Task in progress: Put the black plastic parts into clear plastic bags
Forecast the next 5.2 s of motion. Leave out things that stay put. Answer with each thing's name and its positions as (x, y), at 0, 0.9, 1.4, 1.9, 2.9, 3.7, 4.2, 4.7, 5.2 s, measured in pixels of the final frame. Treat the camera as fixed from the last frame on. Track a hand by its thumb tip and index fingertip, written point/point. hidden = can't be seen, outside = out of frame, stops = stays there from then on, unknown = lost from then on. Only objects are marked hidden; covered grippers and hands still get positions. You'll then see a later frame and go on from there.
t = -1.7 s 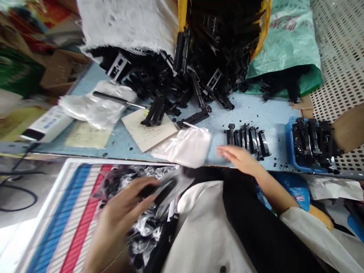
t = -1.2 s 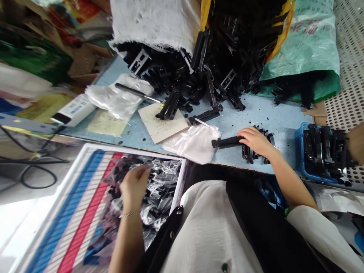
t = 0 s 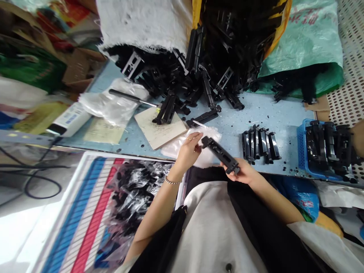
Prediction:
black plastic part: (220, 154) (216, 149) (193, 157) hidden hidden hidden hidden hidden hidden
black plastic part: (248, 145) (248, 145) (248, 145) (248, 145) (248, 145) (240, 152) (174, 175) hidden hidden
clear plastic bag: (196, 146) (215, 141) (199, 153) hidden hidden hidden hidden hidden hidden
clear plastic bag: hidden hidden hidden (221, 144) (210, 140) (214, 140) (180, 172) hidden hidden
clear plastic bag: hidden hidden hidden hidden hidden hidden hidden (200, 145) (212, 148)
left hand: (197, 147)/(203, 135) (219, 174)/(222, 159) (186, 169)/(185, 155) (154, 197)/(148, 200) (208, 138)/(206, 138) (220, 149)/(228, 133) (175, 189)/(174, 185) unknown
right hand: (227, 158)/(225, 164) (219, 150)/(221, 153) (216, 155)/(213, 151) (217, 158)/(213, 158) (244, 132)/(237, 129) (241, 159)/(238, 162) (228, 157)/(222, 153) (209, 161)/(204, 155) (226, 149)/(223, 146)

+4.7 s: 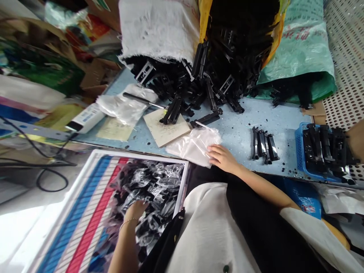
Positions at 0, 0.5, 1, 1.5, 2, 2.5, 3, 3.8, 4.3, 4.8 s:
black plastic part: (259, 144) (259, 144) (258, 142) (247, 141) (234, 150) (231, 153) (223, 153) (147, 203) hidden hidden
clear plastic bag: (202, 144) (213, 147) (205, 142) (207, 142) (206, 143) (205, 144) (213, 146) (151, 203) hidden hidden
clear plastic bag: hidden hidden hidden hidden hidden hidden hidden (204, 145) (203, 145) (212, 143)
right hand: (209, 159)/(205, 154) (226, 148)/(224, 145) (251, 141)/(253, 142) (247, 150)/(248, 149) (234, 159)/(230, 161) (231, 159)/(228, 161) (225, 159)/(227, 162) (215, 157)/(214, 146) (219, 151)/(219, 150) (226, 142)/(228, 138)

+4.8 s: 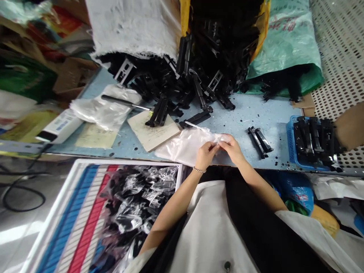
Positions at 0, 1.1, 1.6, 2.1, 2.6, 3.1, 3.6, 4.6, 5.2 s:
black plastic part: (260, 142) (244, 146) (161, 178) hidden hidden hidden hidden hidden hidden
black plastic part: (197, 119) (197, 119) (197, 119) (208, 115) (212, 135) (221, 140) (234, 147) (259, 125) (259, 125)
black plastic part: (224, 100) (224, 100) (224, 100) (224, 100) (224, 100) (224, 100) (224, 100) (217, 135) (204, 123)
clear plastic bag: (205, 143) (244, 141) (172, 174) hidden hidden hidden hidden hidden hidden
left hand: (219, 146)/(217, 147) (235, 162)/(245, 146) (155, 177)/(152, 171) (133, 211)/(129, 213) (219, 137)/(212, 126) (225, 137)/(222, 133) (231, 145)/(231, 136) (222, 124)/(220, 127) (219, 129)/(207, 116)
right hand: (218, 141)/(221, 136) (247, 151)/(251, 143) (214, 150)/(209, 153) (214, 118)/(215, 118) (223, 146)/(220, 137) (230, 144)/(229, 141) (225, 109)/(225, 104) (231, 132)/(226, 132) (221, 141)/(216, 149)

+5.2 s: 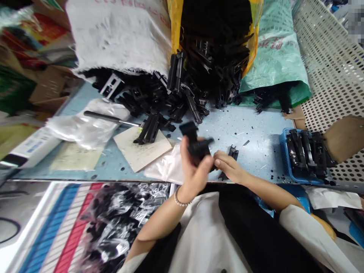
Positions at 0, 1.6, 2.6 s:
black plastic part: (196, 146) (228, 165) hidden
black plastic part: hidden (221, 103) (214, 148)
right hand: (214, 165)/(209, 170) (218, 112)/(223, 113) (214, 171)/(216, 165)

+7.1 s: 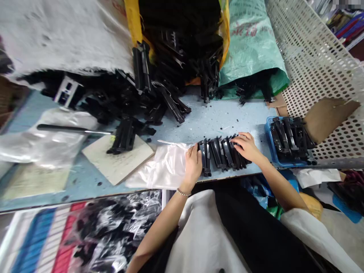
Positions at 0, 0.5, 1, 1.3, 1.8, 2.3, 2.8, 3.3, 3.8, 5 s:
black plastic part: hidden (183, 102) (208, 128) (194, 161) (190, 163) (191, 167) (191, 204) (202, 177) (193, 151) (205, 186)
left hand: (201, 150)/(198, 143) (191, 156)/(189, 147) (197, 152)/(193, 139) (200, 153)/(201, 150) (191, 151)/(198, 148) (187, 155)/(196, 158) (198, 180)/(205, 197) (189, 169)/(197, 172) (170, 179)/(170, 177) (184, 174)/(187, 161)
right hand: (235, 145)/(229, 142) (190, 107)/(190, 107) (219, 137)/(218, 140) (213, 149)/(212, 147) (198, 182)/(203, 175) (198, 177)/(206, 185) (209, 188)/(201, 185) (213, 186)/(210, 172) (198, 161)/(196, 162) (218, 187)/(207, 208)

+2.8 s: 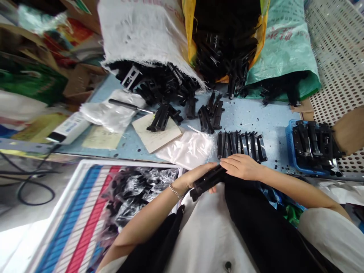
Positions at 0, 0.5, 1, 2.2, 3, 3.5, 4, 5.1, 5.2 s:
black plastic part: (224, 144) (224, 144) (224, 144) (224, 144) (224, 144) (224, 144) (217, 149) (223, 145) (220, 147)
black plastic part: (208, 180) (219, 162) (216, 136) (223, 168) (217, 166) (175, 186) hidden hidden hidden
clear plastic bag: hidden hidden (192, 148) (194, 148) (200, 154) (179, 180) hidden hidden hidden
left hand: (217, 161)/(221, 178) (210, 151)/(215, 157) (191, 159)/(191, 158) (203, 157)/(207, 146) (201, 174)/(212, 164) (173, 202)/(178, 193) (149, 207)/(146, 211) (209, 154)/(204, 156) (210, 154)/(206, 157)
right hand: (225, 171)/(218, 167) (228, 172)/(227, 159) (220, 144)/(217, 147) (234, 170)/(221, 187) (226, 166)/(219, 181) (213, 166)/(206, 162) (225, 139)/(219, 138) (223, 154)/(225, 157) (222, 155)/(223, 158)

